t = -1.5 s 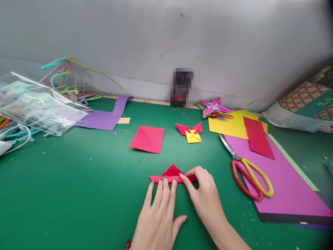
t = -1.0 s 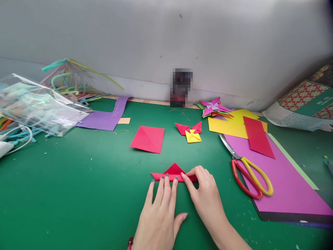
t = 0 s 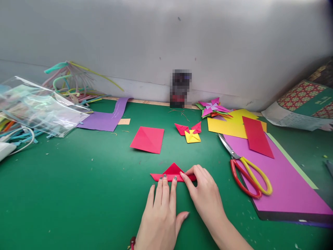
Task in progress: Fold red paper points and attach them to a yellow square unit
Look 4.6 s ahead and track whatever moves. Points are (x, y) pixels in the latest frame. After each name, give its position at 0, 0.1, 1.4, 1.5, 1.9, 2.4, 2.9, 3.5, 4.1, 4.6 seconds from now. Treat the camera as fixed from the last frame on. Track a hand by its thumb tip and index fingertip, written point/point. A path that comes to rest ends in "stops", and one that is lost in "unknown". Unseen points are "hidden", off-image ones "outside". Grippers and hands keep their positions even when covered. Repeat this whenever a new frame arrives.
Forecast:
left hand: (186, 208)/(176, 181) (187, 208)/(176, 181) (178, 206)/(177, 188) (178, 207)/(175, 189) (181, 207)/(173, 191) (181, 209)/(173, 185) (182, 209)/(173, 185) (181, 209)/(168, 185) (182, 210)/(172, 185) (181, 209)/(175, 187)
right hand: (185, 174)/(188, 180) (185, 174)/(187, 180) (173, 202)/(180, 174) (173, 201)/(180, 174) (175, 199)/(178, 175) (177, 199)/(175, 176) (176, 202)/(176, 178) (176, 203)/(176, 178) (177, 203)/(176, 179) (177, 201)/(174, 178)

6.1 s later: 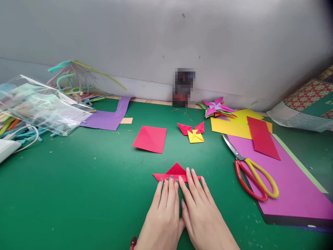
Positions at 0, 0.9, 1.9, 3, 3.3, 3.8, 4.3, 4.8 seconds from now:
red folded paper with two pointed tips: (176, 173) (177, 173) (177, 173) (177, 173) (177, 173) (178, 174) (177, 159) (172, 156)
left hand: (186, 212)/(180, 186) (187, 213)/(180, 188) (186, 211)/(178, 186) (186, 209)/(176, 183) (186, 209)/(177, 185) (167, 181)/(174, 178) (185, 168)/(183, 159) (168, 153)/(171, 166)
right hand: (186, 202)/(178, 180) (181, 202)/(180, 176) (181, 202)/(179, 177) (181, 203)/(180, 177) (179, 200)/(179, 176) (195, 180)/(183, 175) (192, 161)/(186, 160) (186, 165)/(183, 163)

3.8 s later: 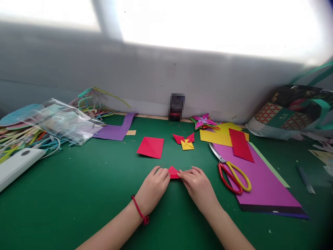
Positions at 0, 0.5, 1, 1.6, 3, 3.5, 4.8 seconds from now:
red folded paper with two pointed tips: (173, 174) (172, 160) (168, 159) (176, 159) (177, 161) (174, 169) (176, 163)
left hand: (165, 179)/(170, 177) (177, 166)/(177, 161) (165, 156)/(168, 167) (170, 160)/(173, 167) (174, 163)/(178, 177) (177, 170)/(183, 180) (174, 163)/(176, 172)
right hand: (186, 177)/(177, 174) (182, 161)/(179, 162) (179, 165)/(177, 164) (186, 162)/(187, 167) (182, 165)/(183, 170) (182, 166)/(180, 165) (182, 164)/(179, 160)

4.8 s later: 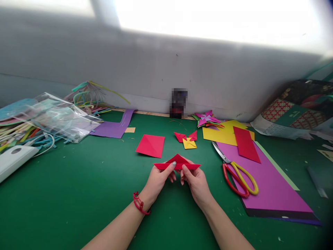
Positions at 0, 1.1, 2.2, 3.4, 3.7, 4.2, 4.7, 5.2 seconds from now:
red folded paper with two pointed tips: (178, 163) (180, 169) (181, 170) (172, 168) (171, 169) (171, 168) stops
left hand: (175, 164)/(178, 173) (178, 167)/(176, 166) (173, 162)/(178, 165) (174, 163)/(172, 164) (175, 165)/(175, 162) stops
right hand: (185, 165)/(181, 160) (182, 168)/(177, 159) (184, 168)/(180, 155) (186, 175)/(177, 171) (184, 174)/(176, 171) (183, 173)/(177, 172) stops

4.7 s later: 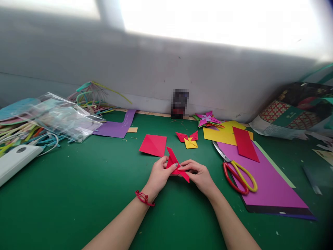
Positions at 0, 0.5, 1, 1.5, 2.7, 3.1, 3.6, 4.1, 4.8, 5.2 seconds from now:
red folded paper with two pointed tips: (174, 166) (174, 164) (174, 164) (174, 162) (179, 161) stops
left hand: (178, 164)/(176, 163) (178, 162)/(178, 161) (178, 161)/(177, 159) (179, 163)/(177, 161) (182, 166)/(182, 161) (182, 165)/(180, 164) (184, 167)/(180, 162) (183, 164)/(187, 164) (185, 169)/(188, 165) (184, 168)/(186, 167)
right hand: (183, 172)/(179, 171) (183, 171)/(180, 170) (183, 171)/(181, 170) (182, 169)/(182, 170) (185, 164)/(186, 163) (185, 163)/(188, 158) (185, 163)/(186, 161) (187, 161)/(186, 160) (186, 163)/(185, 163) (185, 163)/(185, 165)

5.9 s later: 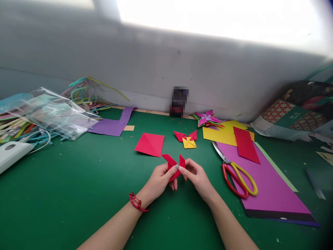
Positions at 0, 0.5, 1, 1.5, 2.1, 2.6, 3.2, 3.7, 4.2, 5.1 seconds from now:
red folded paper with two pointed tips: (175, 169) (176, 166) (176, 166) (177, 167) (177, 166) (178, 164) (178, 165) (177, 165) (182, 161) (180, 162)
left hand: (178, 165)/(179, 178) (178, 165)/(180, 176) (181, 172)/(181, 181) (182, 173)/(182, 181) (182, 173)/(184, 184) (181, 170)/(184, 193) (184, 175)/(187, 189) (181, 170)/(183, 187) (179, 167)/(189, 182) (179, 168)/(190, 181)
right hand: (182, 167)/(182, 172) (182, 166)/(183, 179) (182, 168)/(184, 180) (182, 169)/(184, 179) (184, 167)/(185, 177) (184, 166)/(185, 176) (185, 165)/(185, 175) (183, 167)/(183, 177) (187, 163)/(188, 173) (186, 165)/(186, 175)

